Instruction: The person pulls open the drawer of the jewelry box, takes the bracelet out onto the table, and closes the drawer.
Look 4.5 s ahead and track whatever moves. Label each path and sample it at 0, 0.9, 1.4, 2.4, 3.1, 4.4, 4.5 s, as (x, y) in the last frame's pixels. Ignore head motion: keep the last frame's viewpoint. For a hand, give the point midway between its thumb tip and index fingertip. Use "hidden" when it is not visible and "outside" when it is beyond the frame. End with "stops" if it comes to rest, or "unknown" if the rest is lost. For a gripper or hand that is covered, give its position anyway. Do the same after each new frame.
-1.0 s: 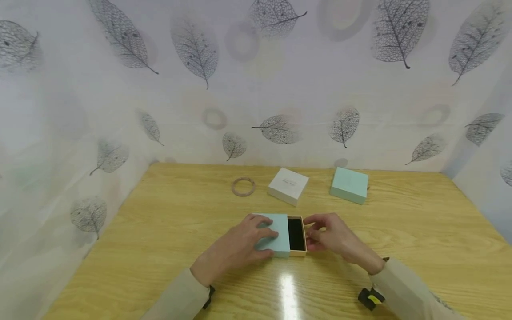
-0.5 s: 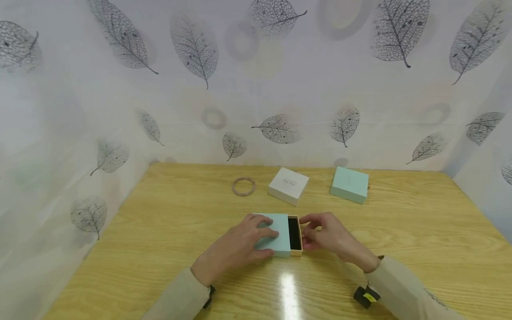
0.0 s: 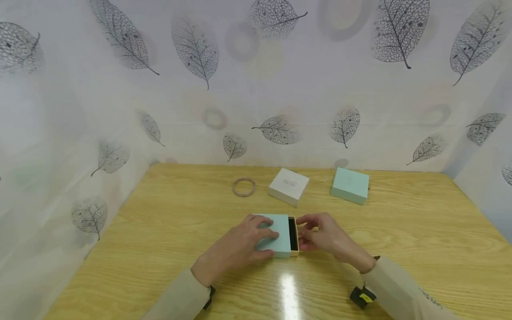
light blue jewelry box: (270, 236) (270, 236) (270, 235) (271, 235) (269, 235) (229, 220) (228, 219)
left hand: (276, 246) (276, 246) (276, 246) (275, 246) (273, 247) (233, 230) (232, 228)
right hand: (297, 230) (294, 230) (292, 229) (290, 228) (304, 228) (326, 228) (326, 228)

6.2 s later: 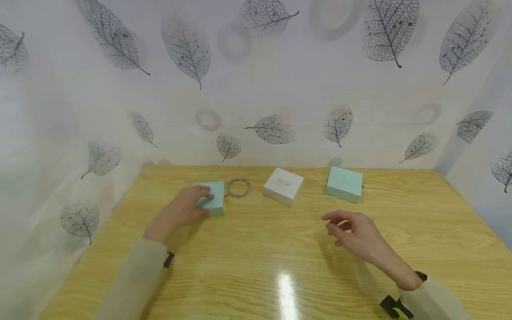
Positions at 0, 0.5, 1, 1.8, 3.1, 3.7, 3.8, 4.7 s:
light blue jewelry box: (208, 198) (208, 194) (210, 190) (211, 186) stops
white jewelry box: (283, 186) (283, 186) (283, 186) (283, 186) (283, 186) (283, 186) (283, 186) (279, 201)
left hand: (210, 205) (211, 201) (211, 196) (212, 193) (263, 197) (277, 203) (276, 204) (278, 210)

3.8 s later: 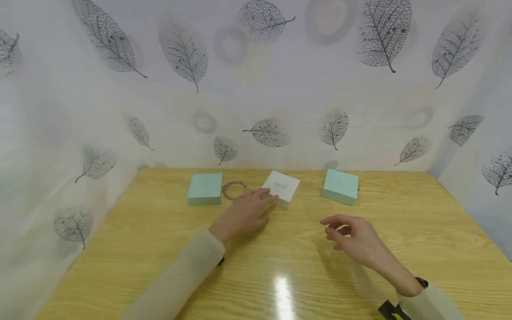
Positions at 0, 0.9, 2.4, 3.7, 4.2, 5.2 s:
white jewelry box: (280, 188) (276, 203) (269, 227) (266, 240) (263, 243) (262, 242)
left hand: (273, 206) (275, 213) (262, 238) (266, 248) (261, 252) (261, 251)
right hand: (323, 227) (324, 228) (320, 231) (315, 227) (289, 235) (281, 237)

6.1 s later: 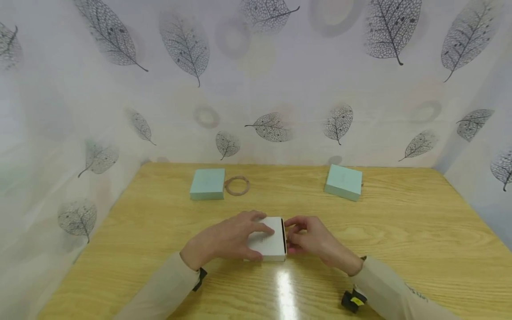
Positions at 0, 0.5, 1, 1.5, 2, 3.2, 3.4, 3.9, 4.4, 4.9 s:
right hand: (285, 232) (286, 232) (288, 232) (290, 232) (293, 233) (296, 232) (296, 232) (298, 232) (300, 233) (303, 233)

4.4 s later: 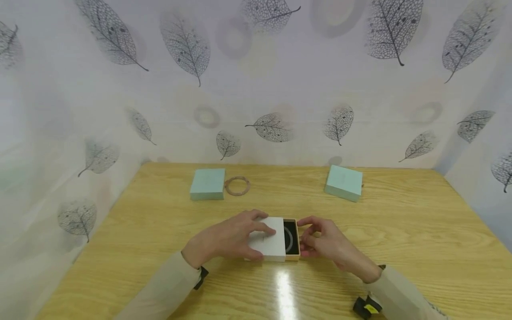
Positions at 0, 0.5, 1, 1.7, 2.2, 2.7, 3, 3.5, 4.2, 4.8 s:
right hand: (300, 233) (303, 233) (305, 233) (306, 233) (308, 233) (310, 233) (311, 233) (312, 233) (315, 233) (317, 234)

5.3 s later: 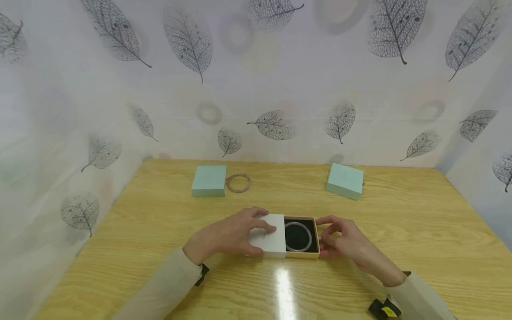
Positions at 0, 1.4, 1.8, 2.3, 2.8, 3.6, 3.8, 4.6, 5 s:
pale purple bangle bracelet: (298, 236) (298, 236) (298, 236) (298, 236) (303, 238) (305, 238) (306, 239) (311, 232) (311, 227)
right hand: (319, 231) (326, 231) (321, 226) (311, 233) (313, 230) (311, 226) (312, 227) (317, 221) (319, 218)

